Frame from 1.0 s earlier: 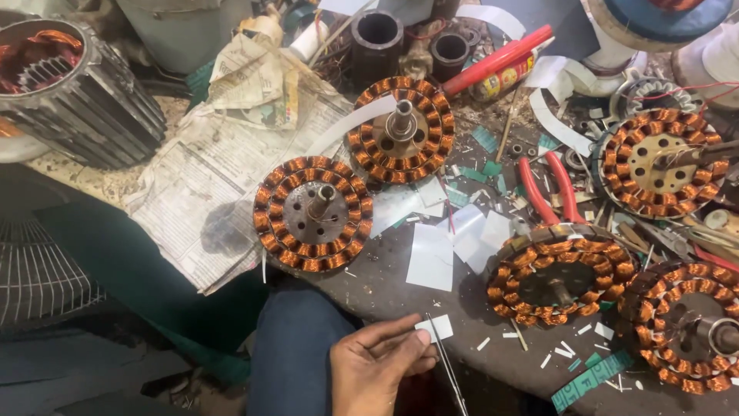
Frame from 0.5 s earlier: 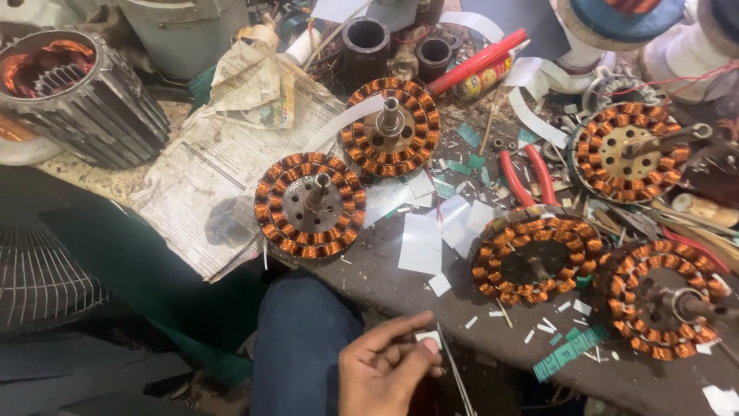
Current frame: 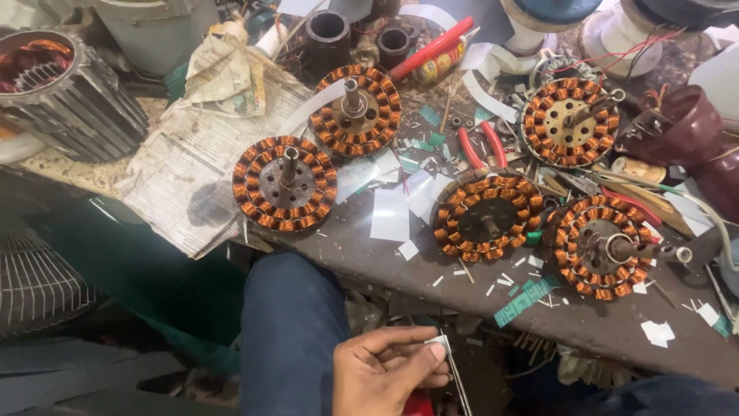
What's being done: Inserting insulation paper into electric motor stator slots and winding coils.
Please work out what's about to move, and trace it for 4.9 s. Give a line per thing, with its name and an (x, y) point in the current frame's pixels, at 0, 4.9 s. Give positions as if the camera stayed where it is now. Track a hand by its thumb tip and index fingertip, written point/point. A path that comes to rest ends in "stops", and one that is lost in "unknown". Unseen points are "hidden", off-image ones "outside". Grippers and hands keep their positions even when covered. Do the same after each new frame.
small white paper square: (408, 250) (469, 369)
left hand: (433, 349)/(433, 332) (459, 375)/(456, 353)

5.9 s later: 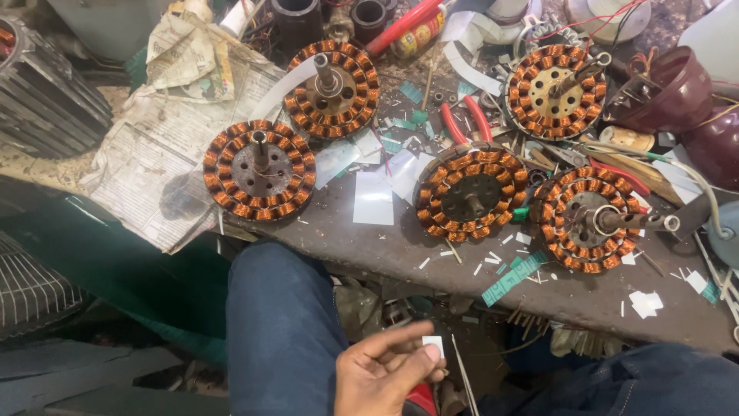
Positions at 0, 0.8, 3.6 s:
metal scissors: (465, 379) (464, 382) outside
white insulation paper sheet: (373, 198) (373, 198) (372, 258)
small white paper square: (433, 347) (444, 358) hidden
left hand: (430, 353)/(423, 324) (439, 363)/(440, 346) (362, 277)/(347, 237)
right hand: (622, 103)/(625, 77) (623, 100)/(629, 80) outside

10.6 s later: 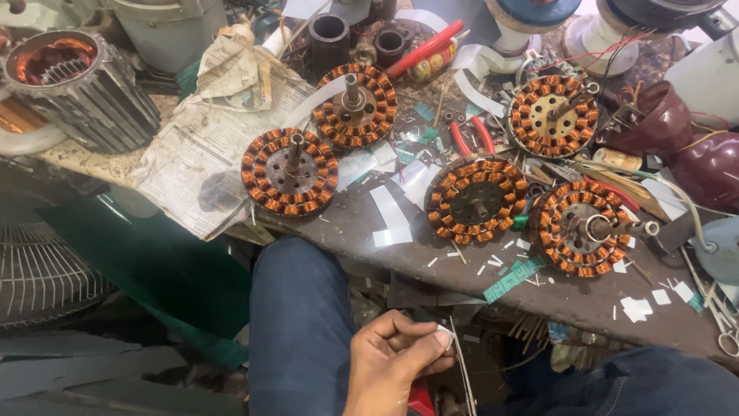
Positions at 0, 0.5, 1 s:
small white paper piece: (445, 333) (450, 346) (487, 383)
left hand: (439, 337)/(434, 332) (454, 350)/(443, 311) (463, 371)/(458, 334)

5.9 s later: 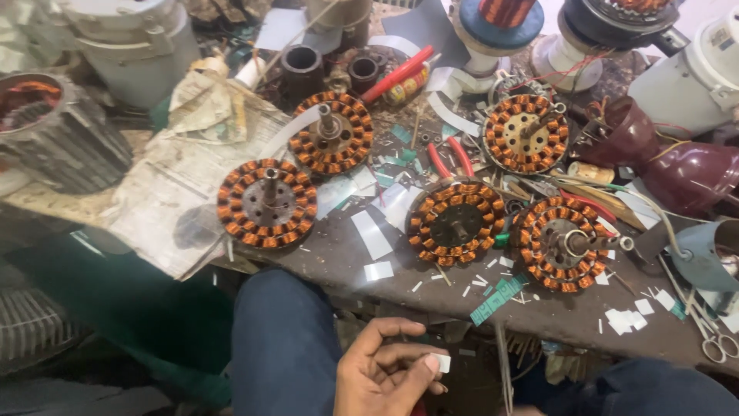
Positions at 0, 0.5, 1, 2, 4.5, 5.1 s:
metal scissors: hidden (444, 371) (521, 324) hidden hidden hidden
short white paper strip: (378, 270) (378, 270) (378, 270) (355, 281) (436, 377) (434, 381)
small white paper piece: (441, 363) (418, 337) (450, 367) hidden hidden hidden
left hand: (432, 359)/(417, 326) (413, 334)/(398, 301) (426, 355)/(414, 319) (339, 301)/(333, 287) (432, 373)/(429, 356) (438, 381)/(426, 336)

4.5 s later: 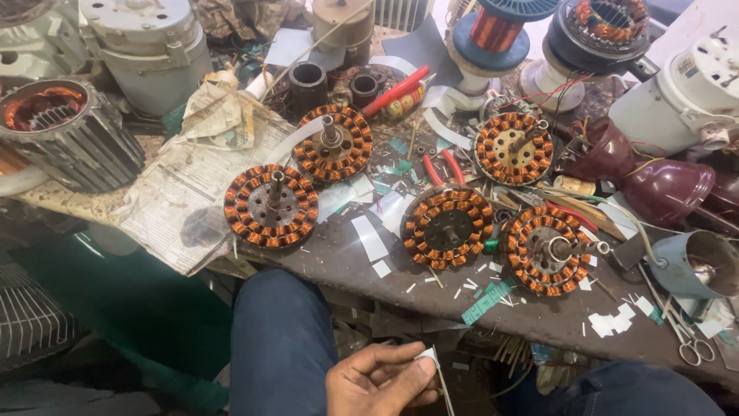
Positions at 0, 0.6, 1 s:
short white paper strip: (426, 356) (425, 361) (447, 368)
left hand: (424, 362)/(421, 347) (429, 369)/(419, 328) (427, 370)/(423, 333)

